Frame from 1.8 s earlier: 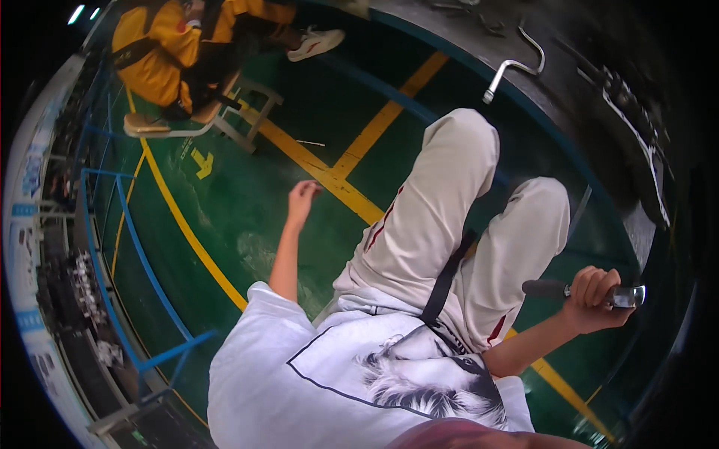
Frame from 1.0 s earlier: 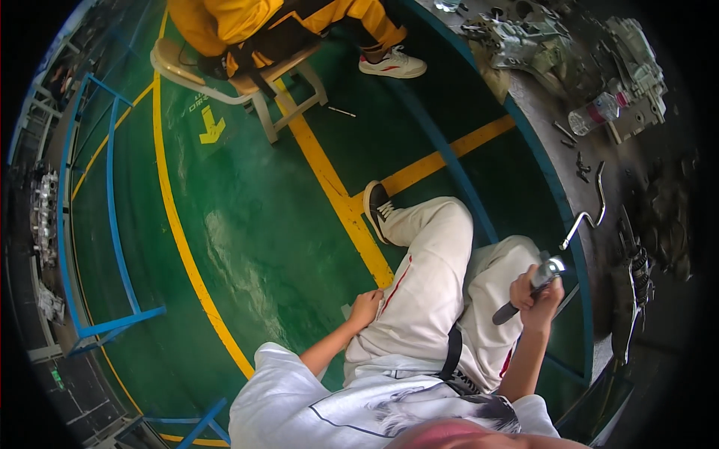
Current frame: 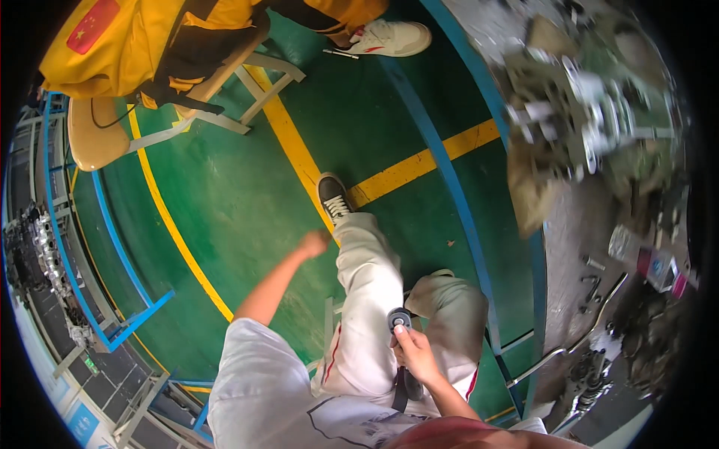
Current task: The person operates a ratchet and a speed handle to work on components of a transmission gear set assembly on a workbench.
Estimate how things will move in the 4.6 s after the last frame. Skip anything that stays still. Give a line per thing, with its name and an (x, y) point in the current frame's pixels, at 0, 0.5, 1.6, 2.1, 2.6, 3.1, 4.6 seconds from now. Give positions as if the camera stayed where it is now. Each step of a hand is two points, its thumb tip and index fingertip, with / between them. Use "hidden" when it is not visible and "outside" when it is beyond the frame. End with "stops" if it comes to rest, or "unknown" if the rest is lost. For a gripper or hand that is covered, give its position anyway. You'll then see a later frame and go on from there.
ratchet wrench with dark grip: (406, 348) (366, 237) hidden (356, 205) (369, 339) (442, 402) outside
chrome extension bar with socket: (340, 54) hidden hidden (293, 141) (240, 103) (343, 207) (425, 347)
left hand: (331, 238)/(329, 240) (328, 71)/(328, 69) (333, 57)/(331, 53) (279, 117)/(282, 129) (246, 80)/(243, 90) (389, 223)/(385, 233) (429, 435)/(427, 439)
right hand: (399, 328)/(394, 345) (371, 219)/(360, 250) (378, 161)/(376, 179) (370, 174)/(357, 205) (399, 300)/(377, 338) (446, 381)/(433, 387) outside/(410, 446)

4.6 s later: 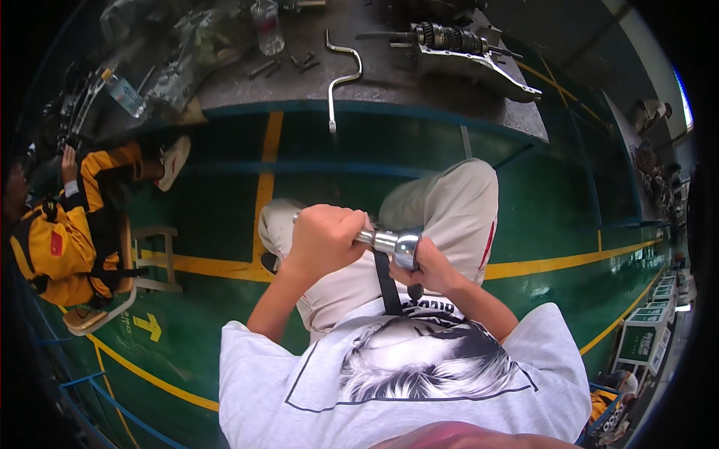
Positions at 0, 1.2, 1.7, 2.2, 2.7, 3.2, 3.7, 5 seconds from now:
ratchet wrench with dark grip: (410, 263) (381, 185) (225, 167) (214, 191) (257, 167) (275, 164) (263, 192) (346, 201)
chrome extension bar with socket: (351, 233) (313, 141) (119, 197) (125, 227) (156, 202) (174, 189) (183, 224) hidden
white wispy fluff: hidden (339, 142) (131, 201) (130, 225) (162, 204) (163, 202) (117, 186) hidden
left hand: (362, 231)/(355, 231) (189, 182)/(183, 171) (218, 246)/(218, 235) (246, 239)/(247, 235) (145, 251)/(131, 239) (152, 225)/(144, 221) (112, 204)/(109, 206) (110, 257)/(103, 252)
right hand: (413, 244)/(400, 271) (371, 206)/(369, 199) (207, 250)/(229, 189) (208, 271)/(212, 216) (238, 246)/(250, 195) (251, 238)/(266, 188) (239, 257)/(256, 222) (338, 214)/(352, 210)

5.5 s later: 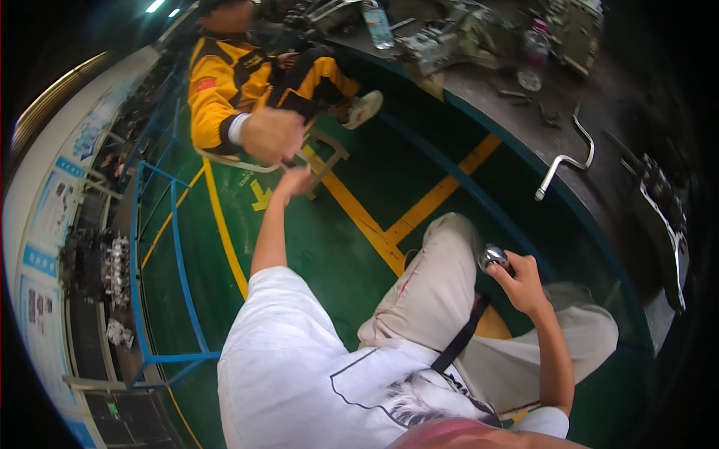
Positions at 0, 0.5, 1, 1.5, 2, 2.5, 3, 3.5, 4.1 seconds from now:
ratchet wrench with dark grip: (503, 267) (478, 230) (402, 180) hidden hidden hidden hidden hidden hidden
chrome cranked speed handle: (581, 164) (581, 164) (581, 164) (596, 167) (626, 153) (678, 169) (649, 172) (582, 186) (579, 199)
left hand: (324, 170)/(325, 174) (448, 254)/(456, 225) (422, 197)/(417, 204) (395, 152)/(396, 146) (469, 199)/(472, 197) (547, 236)/(549, 237) (621, 177)/(624, 181) (584, 152)/(583, 165) (583, 166)/(583, 181)
right hand: (495, 269)/(506, 276) (463, 209)/(460, 213) (546, 196)/(550, 212) (544, 164)/(538, 172) (552, 191)/(543, 214) (626, 263)/(616, 274) (612, 239)/(608, 267) (582, 242)/(576, 261) (586, 251)/(576, 268)

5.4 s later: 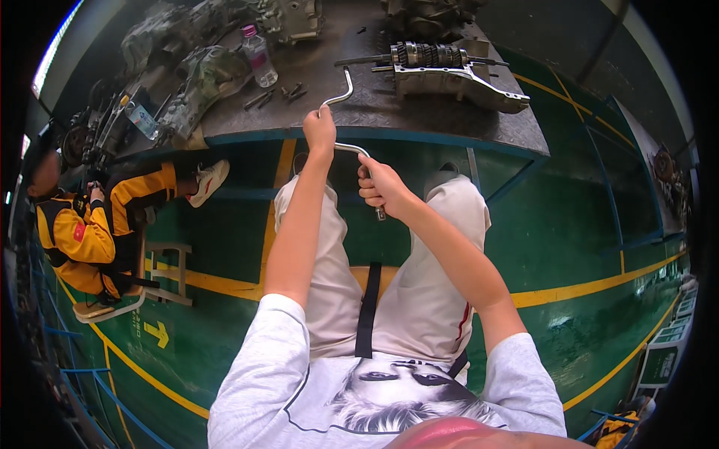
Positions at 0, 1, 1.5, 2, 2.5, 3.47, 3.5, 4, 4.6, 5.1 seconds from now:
chrome cranked speed handle: (326, 132) (335, 135) (331, 130) (333, 121) (331, 121) (352, 133) (352, 133) (367, 122) (365, 145) (388, 126)
left hand: (323, 105)/(330, 114) (331, 108)/(338, 117) (332, 101)/(337, 110) (334, 95)/(339, 104) (325, 91)/(337, 99) (334, 106)/(338, 113) (334, 104)/(338, 111) (344, 96)/(345, 103) (339, 44)/(331, 44) (384, 55)/(380, 60)
right hand: (362, 157)/(367, 175) (373, 156)/(376, 175) (370, 148)/(372, 168) (371, 139)/(373, 158) (371, 143)/(374, 167) (374, 146)/(375, 163) (376, 143)/(375, 160) (384, 128)/(379, 142) (421, 140)/(428, 158) (464, 157)/(462, 174)

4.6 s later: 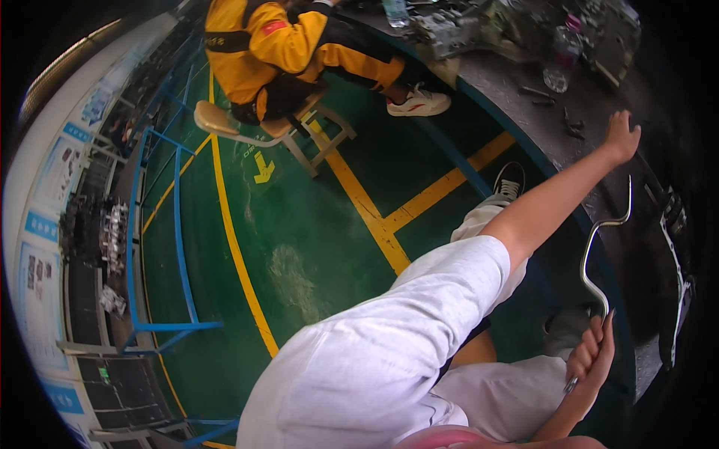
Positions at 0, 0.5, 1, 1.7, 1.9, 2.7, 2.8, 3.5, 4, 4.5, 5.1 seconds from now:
chrome cranked speed handle: (586, 260) (611, 261) (617, 253) (614, 251) (639, 267) (640, 303) (641, 302) (638, 304) stops
transmission gear shaft: (674, 219) (675, 228) (677, 237) stops
left hand: (638, 133)/(631, 122) (657, 188)/(649, 185) (645, 181)/(642, 172) (642, 175)/(639, 169) (645, 177)/(640, 169) (643, 182)/(641, 171) (642, 181)/(636, 167) (640, 179)/(643, 174) (641, 178)/(635, 165) (643, 178)/(641, 172) (641, 175)/(636, 166)
right hand: (614, 313)/(602, 334) (612, 363)/(598, 374) (595, 353)/(576, 376) (586, 339)/(562, 367) (598, 348)/(579, 359) (616, 353)/(602, 359) (616, 353)/(601, 360) (621, 357)/(600, 362) (619, 359)/(600, 365) (606, 359)/(586, 368) (606, 354)/(589, 364)

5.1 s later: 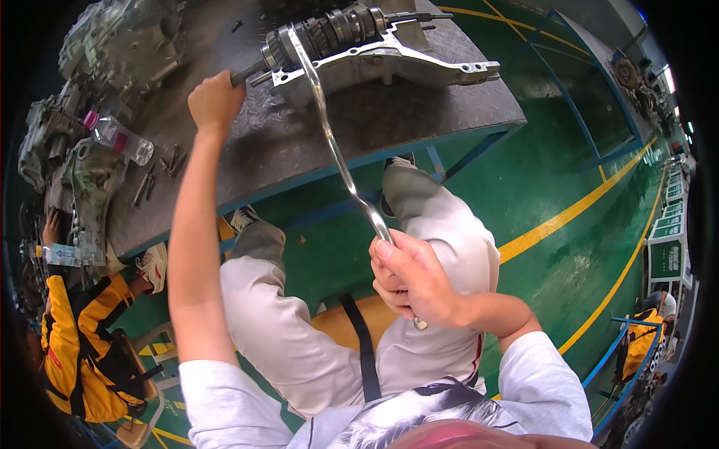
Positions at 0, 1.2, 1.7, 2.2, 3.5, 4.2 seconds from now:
chrome cranked speed handle: (342, 166) (386, 145) (387, 140) (379, 143) (178, 20) (322, 159)
transmission gear shaft: (324, 37) (322, 36) (320, 38) (319, 38) (259, 77) (259, 77)
left hand: (239, 80)/(231, 83) (238, 80)/(228, 83) (239, 89)/(227, 90) (239, 89)/(227, 90) (222, 138)/(232, 131) (167, 203)/(182, 198)
right hand: (381, 242)/(387, 266) (410, 213)/(415, 236) (423, 217)/(417, 242) (425, 197)/(431, 226) (270, 135)/(269, 123) (401, 106)/(389, 98)

